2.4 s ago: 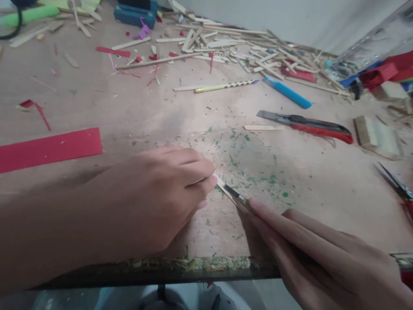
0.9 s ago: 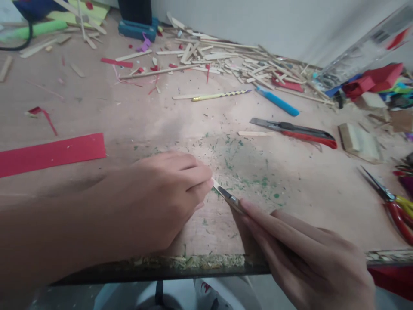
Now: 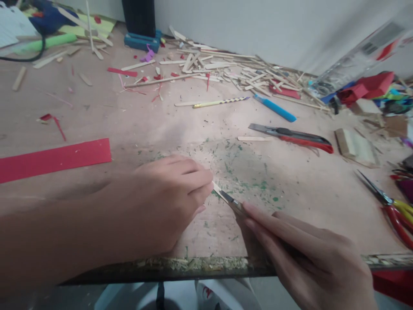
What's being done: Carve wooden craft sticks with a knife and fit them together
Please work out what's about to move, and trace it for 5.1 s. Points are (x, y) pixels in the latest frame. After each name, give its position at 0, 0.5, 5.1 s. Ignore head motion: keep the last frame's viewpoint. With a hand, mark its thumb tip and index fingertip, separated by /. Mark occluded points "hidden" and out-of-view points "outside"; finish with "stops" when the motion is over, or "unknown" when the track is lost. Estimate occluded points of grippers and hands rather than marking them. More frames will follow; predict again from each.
left hand: (204, 204)/(209, 196) (192, 204)/(203, 198) (193, 205)/(194, 218)

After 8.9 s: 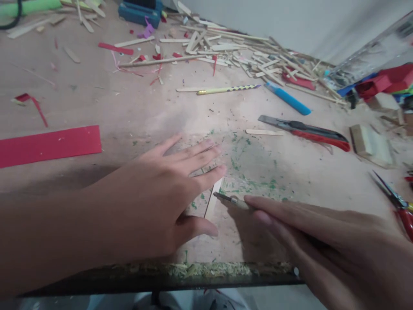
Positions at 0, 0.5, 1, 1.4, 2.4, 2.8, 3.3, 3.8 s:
wooden craft stick with slot: (214, 198) (214, 199) (213, 197) (213, 197) (207, 209) (214, 205) (210, 203) (210, 203)
slim craft knife: (261, 214) (261, 223) (259, 223) (258, 223) (269, 235) (257, 232) (246, 227) (246, 227)
left hand: (218, 223)/(224, 169) (220, 217)/(225, 167) (216, 222)/(222, 167) (216, 225)/(222, 167) (192, 178)/(197, 193) (193, 173)/(186, 194) (191, 171)/(188, 193) (175, 166)/(184, 190)

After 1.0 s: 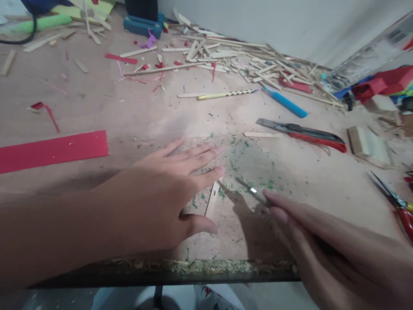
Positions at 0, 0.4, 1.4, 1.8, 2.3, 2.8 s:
wooden craft stick with slot: (213, 198) (213, 198) (208, 210) (214, 206) (210, 204) (210, 203)
slim craft knife: (257, 222) (256, 223) (266, 234) (255, 231) (245, 227) (245, 226)
left hand: (216, 223)/(222, 169) (216, 226)/(222, 169) (193, 179)/(198, 195) (194, 175)/(187, 196) (192, 173)/(190, 194) (177, 169)/(186, 192)

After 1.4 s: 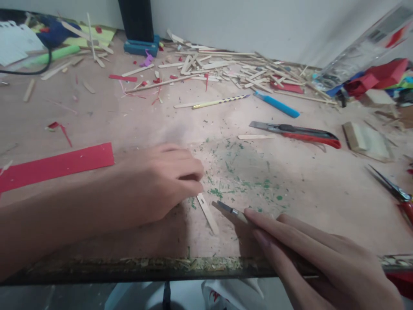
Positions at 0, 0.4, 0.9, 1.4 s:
slim craft knife: (259, 228) (249, 226) (241, 224) (241, 224)
left hand: (191, 181)/(197, 196) (190, 177)/(186, 197) (189, 175)/(189, 196) (176, 173)/(185, 194)
right hand: (227, 241)/(226, 200) (253, 228)/(226, 215) (250, 227)/(222, 206) (252, 231)/(224, 205)

